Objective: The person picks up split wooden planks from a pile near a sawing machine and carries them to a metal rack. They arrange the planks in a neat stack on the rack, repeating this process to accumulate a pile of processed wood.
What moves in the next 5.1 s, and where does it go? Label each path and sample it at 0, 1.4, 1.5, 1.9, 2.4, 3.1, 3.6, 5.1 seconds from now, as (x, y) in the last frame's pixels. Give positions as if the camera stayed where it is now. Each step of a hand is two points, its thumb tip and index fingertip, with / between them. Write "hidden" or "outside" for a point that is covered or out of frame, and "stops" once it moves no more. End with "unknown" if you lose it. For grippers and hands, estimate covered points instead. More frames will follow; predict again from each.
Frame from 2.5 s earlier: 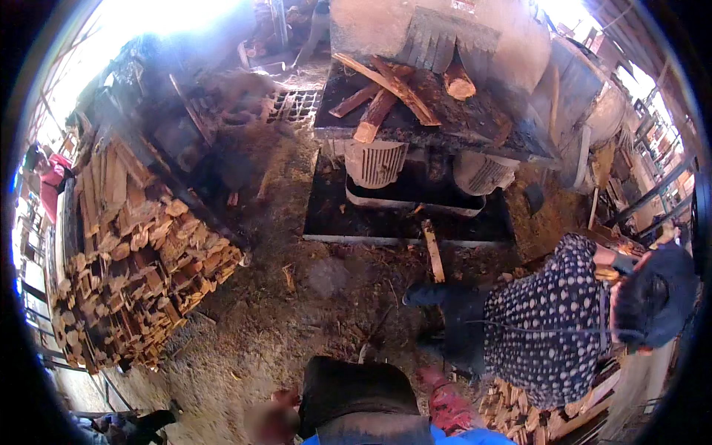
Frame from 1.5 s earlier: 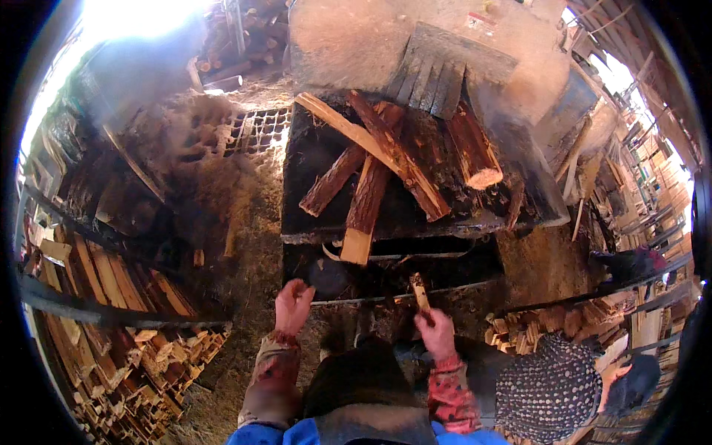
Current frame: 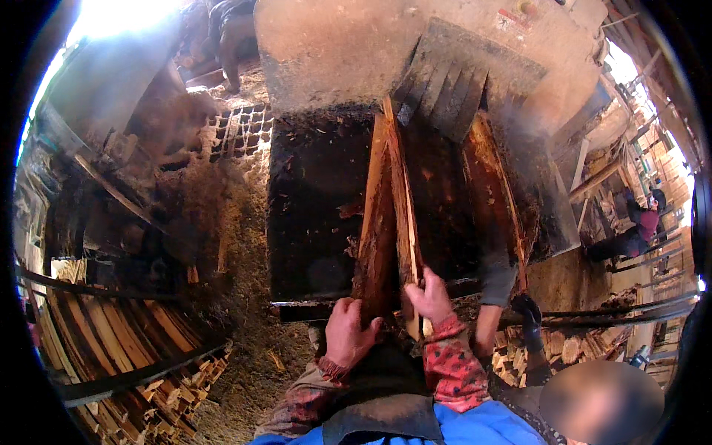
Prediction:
bundle of bark-covered wood slabs: (387, 228) (354, 232) (354, 231) (357, 229) (358, 225) (362, 228) (364, 227) (370, 227)
reddish-brown wood slab: hidden (405, 214) (405, 214) (405, 214) (403, 206) (387, 218) hidden hidden
left hand: (376, 321)/(360, 298) (354, 299)/(341, 288) (353, 296)/(341, 284) (355, 258)/(336, 250) (372, 253)/(340, 235) (368, 254)/(347, 239) stops
right hand: (409, 283)/(413, 273) (365, 310)/(389, 274) (367, 309)/(389, 275) (373, 310)/(394, 279) (418, 281)/(431, 251) (407, 287)/(415, 269) (395, 282)/(401, 264) (380, 295)/(396, 266)

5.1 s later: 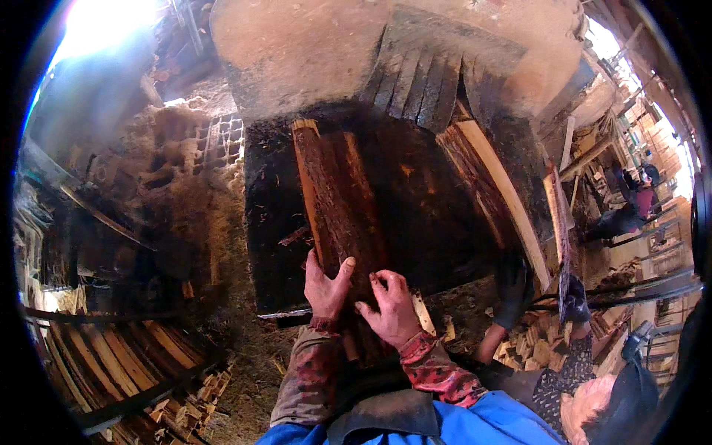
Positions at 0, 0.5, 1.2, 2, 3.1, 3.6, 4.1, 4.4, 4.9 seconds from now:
bundle of bark-covered wood slabs: (345, 236) (346, 237) (347, 237) (350, 234) (343, 232) (308, 205) (309, 203) stops
narrow dark bark slab: hidden (393, 213) (405, 223) (356, 216) hidden hidden hidden hidden hidden
thin reddish wood slab: hidden hidden hidden (467, 161) (399, 200) hidden hidden hidden hidden
left hand: (350, 259)/(322, 248) (357, 261)/(321, 247) (355, 261)/(323, 245) (347, 262)/(317, 250) (347, 258)/(317, 245) (304, 229)/(291, 219) (315, 227)/(293, 214) (314, 224)/(294, 213) (314, 221)/(288, 210)
right hand: (361, 305)/(375, 274) (403, 276)/(418, 250) (415, 307)/(435, 272) (458, 198)/(470, 187) (428, 291)/(430, 277) (320, 270)/(330, 243) (359, 230)/(370, 211) (359, 232)/(370, 211) (375, 274)/(391, 246)

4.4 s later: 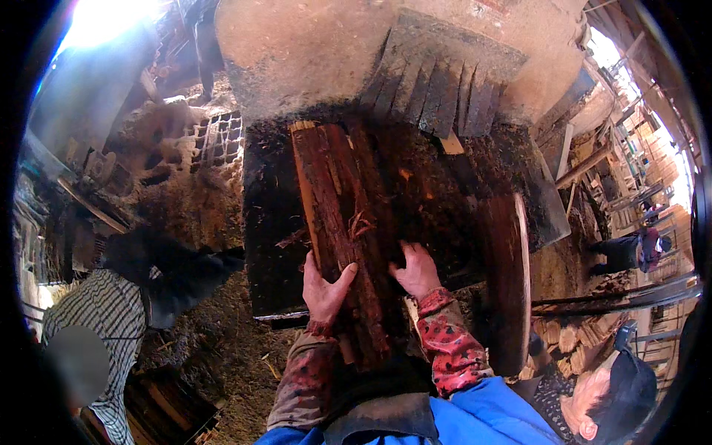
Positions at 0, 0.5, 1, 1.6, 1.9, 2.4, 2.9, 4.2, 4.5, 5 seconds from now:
bundle of bark-covered wood slabs: (342, 237) (343, 234) (343, 232) (348, 229) (349, 228) (352, 225) (351, 223) (357, 218) stops
wide rough bark slab: hidden (394, 223) (412, 217) (353, 229) (352, 230) (355, 229) (355, 225) (361, 222) stops
thin pale wood strip: hidden hidden hidden hidden hidden (407, 193) (396, 204) (406, 209) stops
left hand: (353, 266)/(324, 248) (351, 262)/(315, 244) (353, 260)/(308, 245) (340, 256)/(317, 241) (355, 257)/(321, 239) (360, 254)/(323, 238) (358, 250)/(323, 236) (365, 247)/(326, 231) stops
right hand: (392, 265)/(403, 242) (408, 309)/(425, 280) (424, 295)/(436, 278) (370, 314)/(387, 286) (374, 317)/(386, 290) (415, 260)/(427, 241) (414, 275)/(418, 252) (430, 266)/(437, 250) (433, 268)/(438, 252) (457, 230)/(466, 213)

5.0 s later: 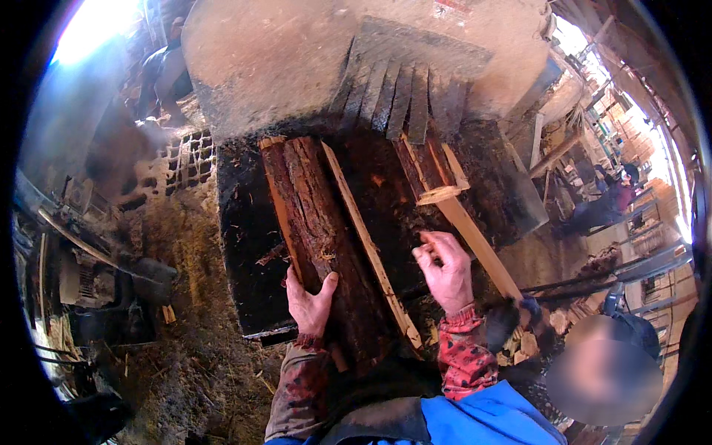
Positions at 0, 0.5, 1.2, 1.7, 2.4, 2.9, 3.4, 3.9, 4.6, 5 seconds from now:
bundle of bark-covered wood slabs: (323, 250) (321, 248) (322, 247) (323, 245) (331, 245) (333, 245) (326, 247) (332, 246) (332, 245) (339, 244)
reddish bark slab: hidden hidden (318, 175) (330, 197) (347, 238) hidden hidden hidden hidden hidden
bark slab with orange split face: hidden hidden hidden hidden hidden (516, 243) (516, 243) (378, 218) (367, 219) (378, 228)
long bark slab with pale knot: hidden hidden hidden hidden hidden hidden hidden (443, 150) (443, 150) (455, 168)
right hand: (418, 254)/(425, 236) (384, 293)/(388, 276) (373, 233)/(386, 204) (370, 261)/(382, 237) (370, 306)/(381, 284) (371, 297)/(381, 278) (382, 282)/(391, 261) (399, 267)/(409, 236) (367, 250)/(380, 235) (460, 185)/(478, 174)

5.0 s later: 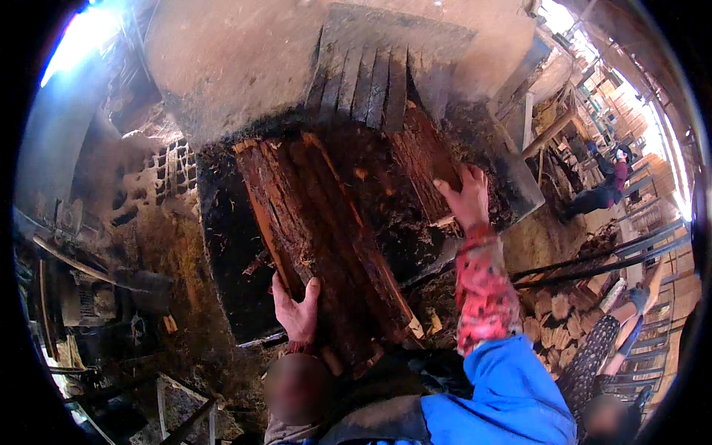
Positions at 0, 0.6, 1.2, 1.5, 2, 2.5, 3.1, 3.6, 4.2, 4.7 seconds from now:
bundle of bark-covered wood slabs: (319, 251) (319, 250) (317, 251) (316, 250) (331, 248) (321, 261) (319, 303) (307, 302) (264, 348) (240, 419)
long bark slab with pale knot: (428, 167) (432, 181) (411, 247) (384, 264) (345, 242) (332, 272) (326, 317) (306, 356) (255, 419) outside
left hand: (313, 281)/(279, 270) (315, 280)/(283, 267) (319, 280)/(282, 270) (316, 281)/(281, 270) (322, 277)/(287, 266) (309, 291)/(281, 277) (308, 346)/(302, 336) (295, 346)/(293, 324) (269, 398)/(265, 369) outside/(241, 428)
right hand: (441, 181)/(459, 167) (455, 224)/(473, 203) (426, 349)/(448, 325) (422, 377)/(444, 348) (380, 256)/(393, 242) (367, 275)/(377, 268) (387, 295)/(384, 289) (372, 298)/(356, 296) (321, 339)/(311, 336) (249, 392)/(255, 390)

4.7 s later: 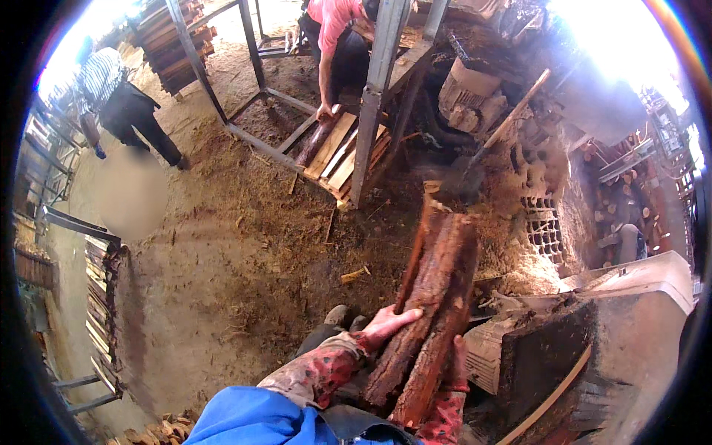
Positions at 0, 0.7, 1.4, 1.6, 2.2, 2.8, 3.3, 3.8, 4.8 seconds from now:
bundle of bark-covered wood slabs: (428, 311) (326, 276) (179, 241) (161, 231) (120, 251) (88, 290) (79, 298) (76, 301) (87, 348)
long bark slab with pale knot: (447, 323) (346, 276) (188, 222) (168, 214) (122, 237) (87, 277) (78, 288) (75, 293) (86, 344)
left hand: (420, 312)/(418, 306) (302, 288)/(315, 287) (144, 244)/(166, 249) (129, 236)/(149, 240) (91, 261)/(107, 261) (67, 300)/(78, 297) (64, 305)/(72, 305) (61, 307)/(69, 306) (79, 355)/(84, 355)
right hand: (457, 335)/(444, 331) (361, 279)/(359, 286) (188, 212)/(201, 232) (168, 202)/(178, 221) (119, 223)/(129, 234) (82, 268)/(90, 275) (72, 280)/(80, 286) (71, 286)/(78, 289) (82, 342)/(86, 338)

